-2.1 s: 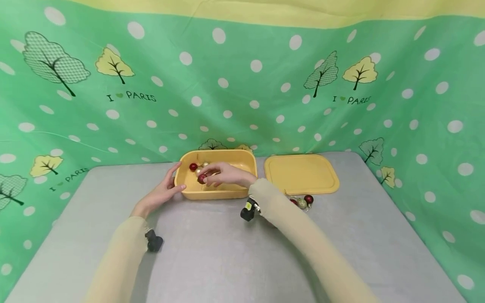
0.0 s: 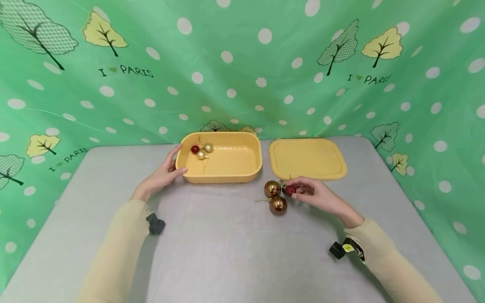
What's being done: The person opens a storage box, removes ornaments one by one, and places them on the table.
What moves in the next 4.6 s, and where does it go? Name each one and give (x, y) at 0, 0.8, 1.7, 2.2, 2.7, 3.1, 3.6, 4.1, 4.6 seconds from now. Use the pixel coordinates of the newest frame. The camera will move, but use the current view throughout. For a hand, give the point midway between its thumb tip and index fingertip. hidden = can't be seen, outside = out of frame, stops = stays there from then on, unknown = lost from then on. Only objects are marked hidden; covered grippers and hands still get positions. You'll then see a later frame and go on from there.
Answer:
small dark red ball ornament: (289, 190) (292, 204) stops
right hand: (288, 192) (289, 206) (287, 207) (292, 201) (281, 189) (262, 183) (234, 173) (208, 161) (194, 154)

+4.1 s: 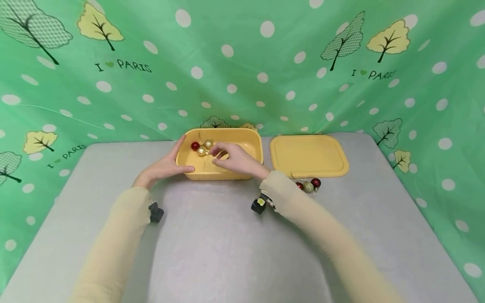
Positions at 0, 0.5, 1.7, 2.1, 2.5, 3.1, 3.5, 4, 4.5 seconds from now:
small gold ball ornament: (202, 151) (202, 151) (198, 161) (195, 160) (195, 156) (206, 154) (221, 155) (243, 161) (262, 163)
right hand: (208, 159) (194, 151) (192, 159) (191, 161) (189, 157) (202, 154) (218, 157) (241, 161) (258, 163)

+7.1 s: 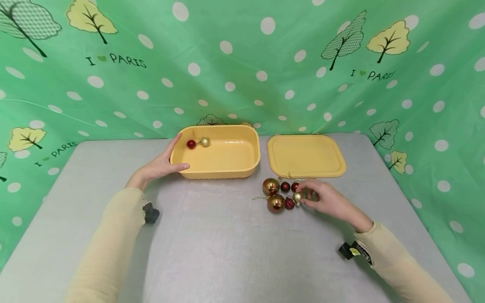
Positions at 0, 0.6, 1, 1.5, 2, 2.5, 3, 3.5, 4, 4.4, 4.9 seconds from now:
right hand: (298, 199) (296, 202) (298, 199) (291, 191) (271, 185) (246, 171) (222, 165) (208, 152) (197, 145) stops

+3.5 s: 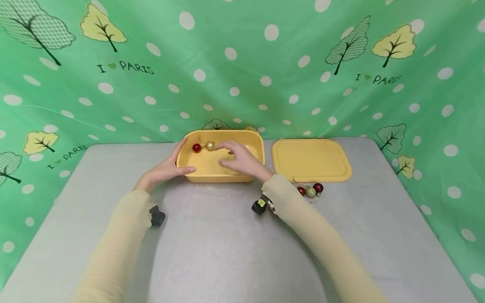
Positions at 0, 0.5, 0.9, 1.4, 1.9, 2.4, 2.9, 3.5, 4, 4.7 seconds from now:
small gold ball ornament: (210, 146) (210, 146) (211, 146) (209, 150) (207, 153) (198, 156) (194, 155) (196, 162) (197, 162) (213, 158)
right hand: (213, 156) (203, 149) (203, 148) (204, 151) (202, 158) (200, 160) (196, 158) (188, 163) (190, 163) (206, 158)

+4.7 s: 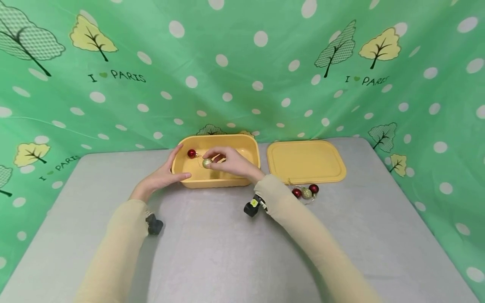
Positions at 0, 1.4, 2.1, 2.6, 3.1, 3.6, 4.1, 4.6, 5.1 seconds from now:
small gold ball ornament: (207, 163) (284, 177) (307, 192) (310, 200) (308, 205) stops
right hand: (201, 163) (281, 178) (306, 194) (308, 203) (307, 208) (305, 212) (305, 211) (309, 202) (284, 183)

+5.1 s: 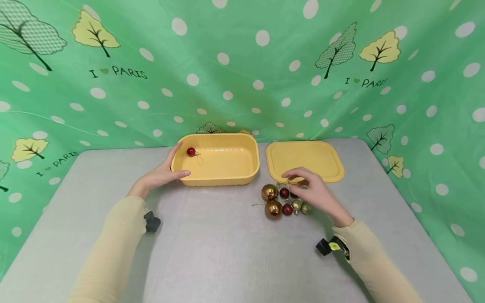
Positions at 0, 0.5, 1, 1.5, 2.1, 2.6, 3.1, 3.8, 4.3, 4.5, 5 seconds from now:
small shiny red ball ornament: (191, 151) (191, 151) (191, 151) (191, 151) (191, 151) (191, 151) (191, 152) (198, 158) (208, 146) (211, 140) (226, 147)
right hand: (283, 182) (256, 165) (235, 159) (214, 149) (203, 148) (195, 151) (188, 151) (192, 159) (203, 147) (208, 141) (224, 147)

